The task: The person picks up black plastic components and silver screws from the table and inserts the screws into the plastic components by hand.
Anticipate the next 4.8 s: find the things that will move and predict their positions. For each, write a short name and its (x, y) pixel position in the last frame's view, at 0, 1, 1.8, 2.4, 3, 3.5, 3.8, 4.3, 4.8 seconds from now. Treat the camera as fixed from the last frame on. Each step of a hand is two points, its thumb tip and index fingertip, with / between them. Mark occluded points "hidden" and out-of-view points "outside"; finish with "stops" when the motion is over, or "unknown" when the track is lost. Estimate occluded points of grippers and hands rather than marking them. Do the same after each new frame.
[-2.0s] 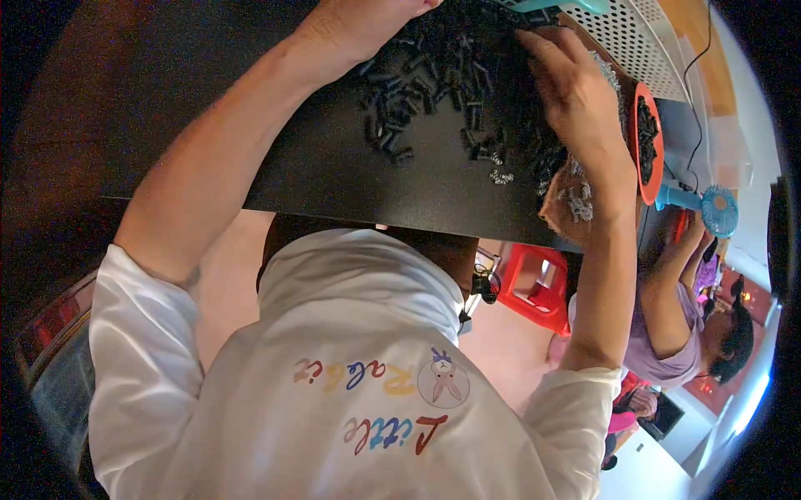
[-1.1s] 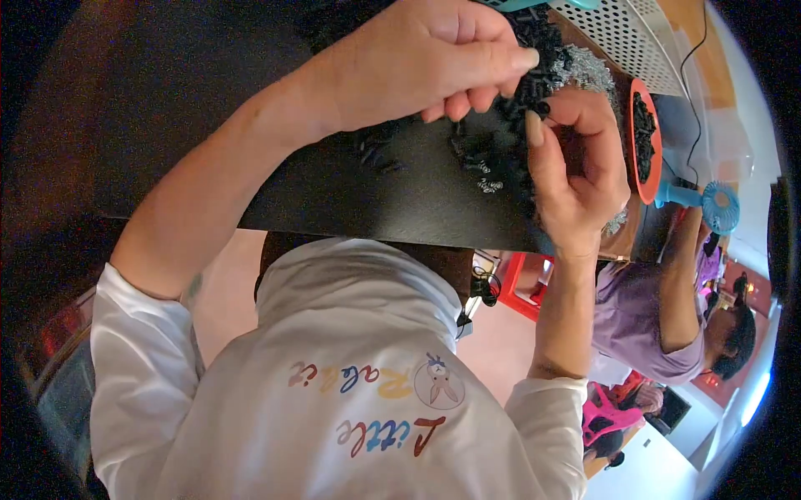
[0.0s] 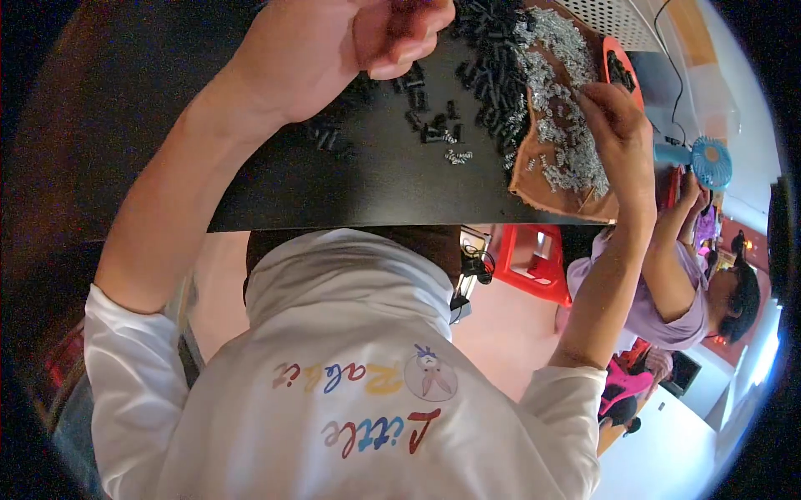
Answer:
black plastic housing: hidden hidden hidden hidden outside (475, 16) (480, 17) (481, 10) outside
small silver screw: hidden hidden hidden hidden (553, 58) (492, 17) (511, 9) (505, 2) outside
left hand: outside/(416, 6) outside/(417, 22) unknown
right hand: (589, 105)/(590, 93) (583, 96)/(575, 74) (568, 83)/(566, 71) (563, 83)/(562, 71) (564, 75)/(560, 61) (505, 13)/(499, 21) outside/(518, 7) (521, 4)/(519, 11) outside

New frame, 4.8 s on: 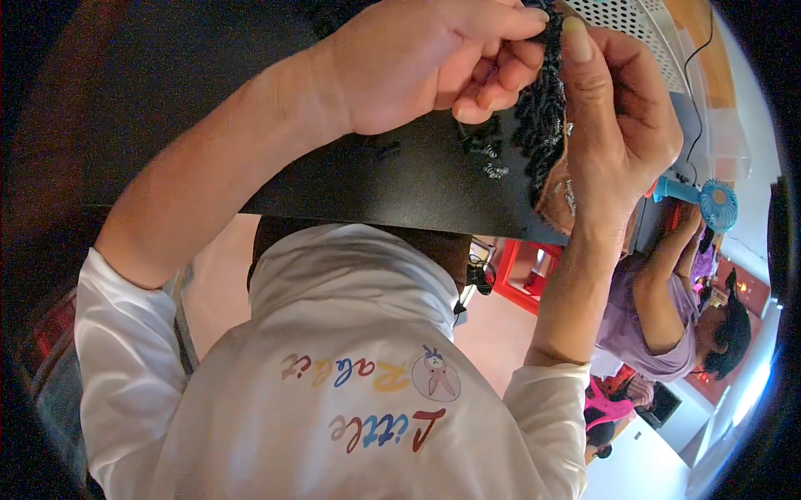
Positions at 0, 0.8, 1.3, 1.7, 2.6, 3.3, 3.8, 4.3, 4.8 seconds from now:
black plastic housing: (546, 34) hidden hidden (532, 12) (545, 82) (545, 97) (544, 108) (539, 115) (540, 130)
black plastic plunger: hidden hidden hidden (535, 92) (563, 103) (567, 117) (553, 132) (546, 140) (542, 157)
left hand: (534, 1)/(536, 51) outside/(521, 14) outside/(514, 14) outside/(522, 34) (537, 57)/(532, 90) (531, 73)/(530, 99) (540, 82)/(530, 112) (539, 94)/(526, 117) (540, 109)/(522, 128)
right hand: (573, 39)/(573, 29) (525, 137)/(529, 128) (504, 118)/(521, 114) (535, 103)/(548, 98) (556, 125)/(578, 112) (574, 131)/(575, 119) (537, 139)/(561, 140) (544, 152)/(554, 149) (515, 164)/(550, 164)

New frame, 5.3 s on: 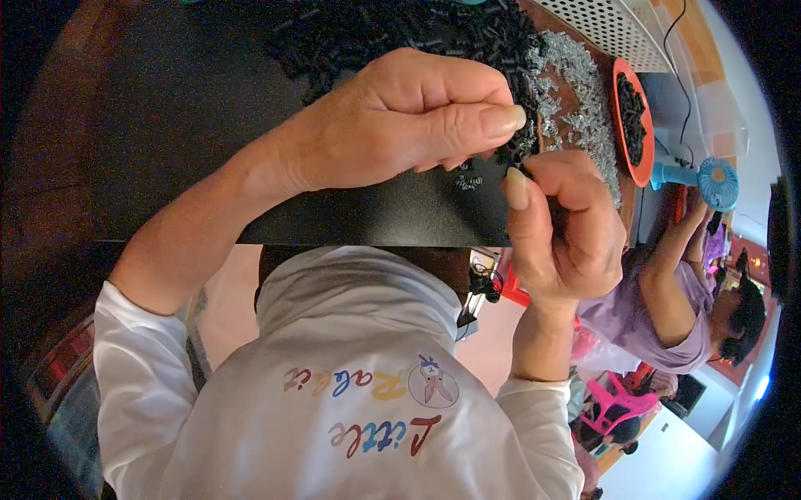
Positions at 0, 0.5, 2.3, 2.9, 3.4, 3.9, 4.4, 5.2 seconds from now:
black plastic housing: (516, 141) (521, 143) (519, 169) (517, 186) (511, 190) (508, 185) (515, 176) (518, 174)
black plastic plunger: (519, 165) (523, 160) (516, 192) (512, 210) (503, 208) (504, 200) (519, 195) (524, 195)
left hand: (514, 126)/(497, 144) (518, 112)/(501, 147) (527, 153)/(498, 177) (523, 177)/(486, 189) (518, 185)/(479, 188) (516, 174)/(476, 185) (522, 158)/(492, 180) (522, 155)/(492, 173)
right hand: (496, 175)/(533, 173) (500, 166)/(538, 136) (496, 207)/(522, 202) (486, 227)/(520, 219) (483, 224)/(517, 224) (490, 211)/(520, 212) (488, 206)/(523, 199) (496, 203)/(531, 199)

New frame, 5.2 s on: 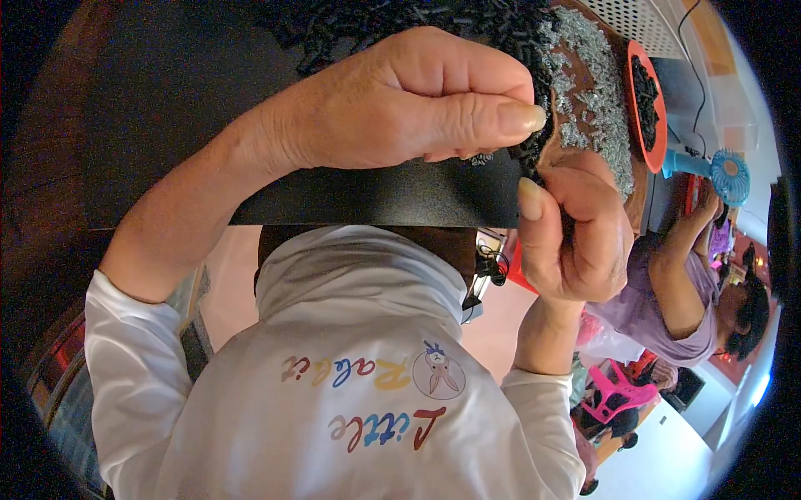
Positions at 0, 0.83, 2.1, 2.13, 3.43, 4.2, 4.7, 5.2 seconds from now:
black plastic housing: (524, 149) (521, 146) (518, 145) (517, 145) (526, 161) (543, 159) (531, 166) (589, 133)
left hand: (529, 126)/(495, 148) (527, 126)/(497, 147) (525, 125)/(498, 145) (526, 124)/(498, 146) (537, 133)/(497, 154) (536, 33)/(488, 89) (531, 9)/(489, 91) (500, 14)/(476, 75)
right hand: (499, 181)/(539, 178) (497, 174)/(536, 174) (502, 169)/(533, 171) (501, 169)/(533, 171) (501, 181)/(537, 163) (485, 177)/(548, 149) (483, 174)/(536, 155) (555, 141)/(598, 126)

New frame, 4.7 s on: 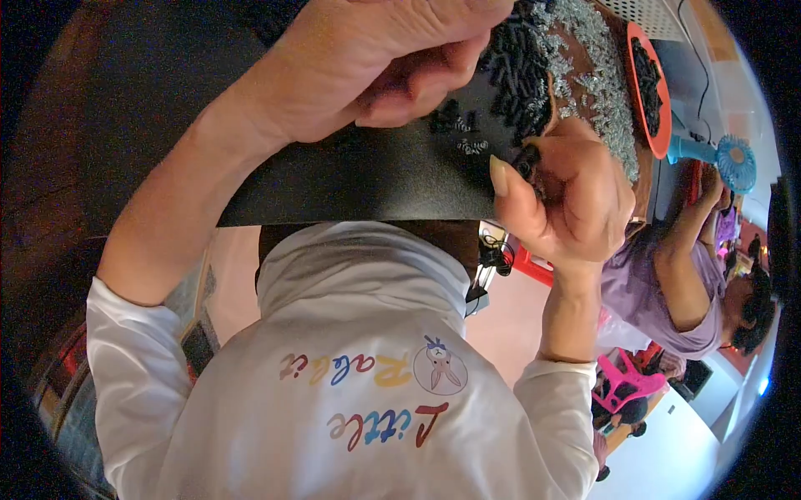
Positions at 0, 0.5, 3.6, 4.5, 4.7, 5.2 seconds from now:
black plastic housing: (527, 157) (590, 120) hidden hidden hidden hidden
black plastic housing: hidden hidden hidden (496, 29) (505, 42) outside
left hand: outside/(470, 78) outside/(461, 61) outside outside outside/(469, 42) outside/(479, 18)
right hand: (476, 167)/(531, 145) (553, 129)/(599, 113) (482, 39)/(471, 12) (498, 50)/(508, 14) (511, 64)/(533, 9) (525, 65)/(547, 28)

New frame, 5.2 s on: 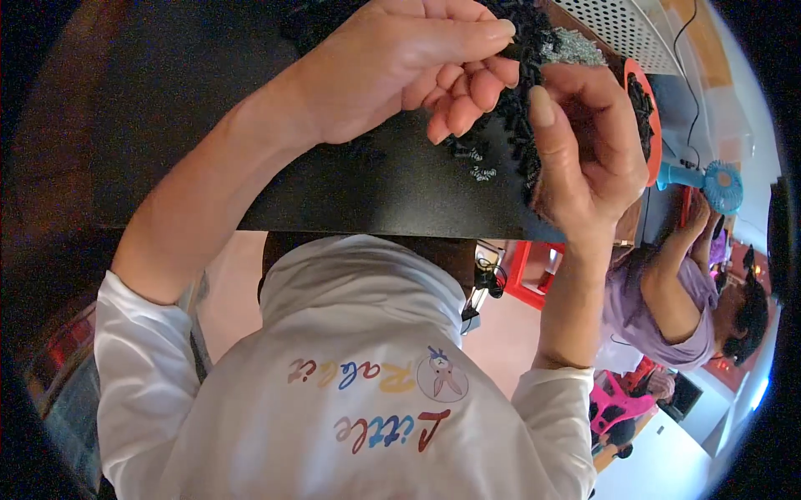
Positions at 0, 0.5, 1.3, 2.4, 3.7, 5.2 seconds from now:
black plastic housing: (512, 50) (507, 44) (517, 42) (499, 44) hidden (480, 65)
black plastic plunger: hidden hidden hidden hidden (455, 113) (500, 77)
left hand: (496, 17)/(508, 65) (486, 37)/(491, 71) (474, 31)/(474, 63) (490, 13)/(493, 57) outside/(479, 5) (467, 35)/(475, 67)
right hand: (534, 100)/(553, 73) (592, 89)/(592, 78) (582, 107)/(578, 92) (521, 53)/(523, 30) (460, 125)/(476, 115) (493, 94)/(511, 72)

